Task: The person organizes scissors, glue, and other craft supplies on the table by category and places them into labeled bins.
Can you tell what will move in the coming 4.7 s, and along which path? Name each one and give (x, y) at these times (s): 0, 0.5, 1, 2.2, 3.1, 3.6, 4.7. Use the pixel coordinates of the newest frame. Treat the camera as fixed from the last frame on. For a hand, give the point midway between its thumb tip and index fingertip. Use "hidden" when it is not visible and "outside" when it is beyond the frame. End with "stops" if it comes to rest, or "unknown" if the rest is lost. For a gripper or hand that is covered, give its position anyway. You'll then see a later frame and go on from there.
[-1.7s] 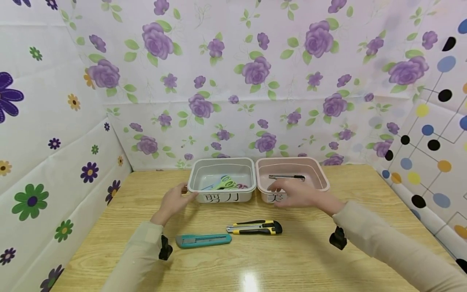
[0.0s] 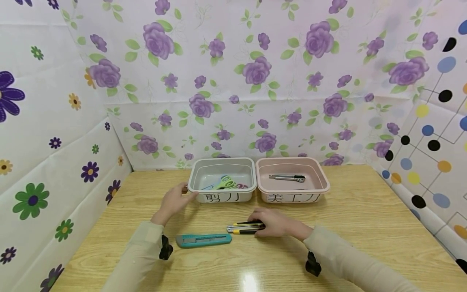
yellow and black utility knife: (254, 228) (254, 228) (257, 224) (272, 204) (291, 183) (296, 178) (295, 179)
right hand: (248, 226) (249, 225) (252, 222) (267, 202) (284, 182) (290, 178) (290, 179)

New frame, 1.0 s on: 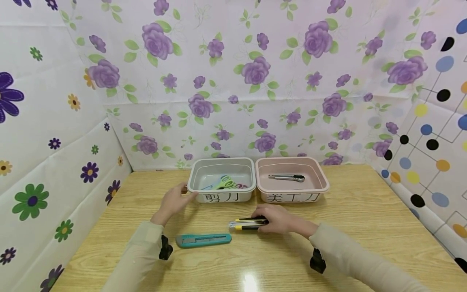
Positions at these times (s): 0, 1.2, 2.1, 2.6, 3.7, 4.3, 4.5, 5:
yellow and black utility knife: (256, 224) (272, 204) (290, 183) (295, 178) (294, 179) (292, 181) (292, 181) (289, 186)
right hand: (251, 221) (266, 202) (284, 182) (289, 177) (289, 179) (288, 183) (288, 183) (284, 178)

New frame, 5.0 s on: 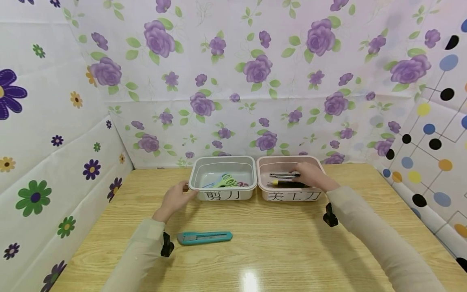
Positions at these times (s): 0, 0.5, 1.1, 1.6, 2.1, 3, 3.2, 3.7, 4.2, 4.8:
teal utility knife: (205, 238) (205, 238) (205, 238) (205, 238) (205, 238) (205, 238) (205, 238) (205, 238) (208, 237) (221, 234)
right hand: (286, 177) (286, 175) (280, 182) (264, 193) (242, 205) (213, 231) (210, 233) (210, 237) (216, 235) (228, 230)

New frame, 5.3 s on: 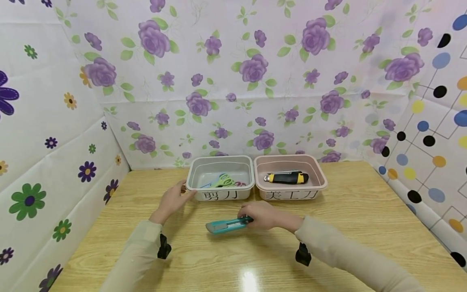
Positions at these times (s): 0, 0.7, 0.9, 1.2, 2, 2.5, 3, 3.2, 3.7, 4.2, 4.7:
teal utility knife: (233, 225) (249, 212) (253, 208) (260, 203) (275, 186) (281, 178) (285, 174) (285, 174) (285, 174) (284, 174) (285, 184)
right hand: (240, 221) (255, 209) (259, 206) (264, 203) (279, 185) (285, 177) (290, 173) stops

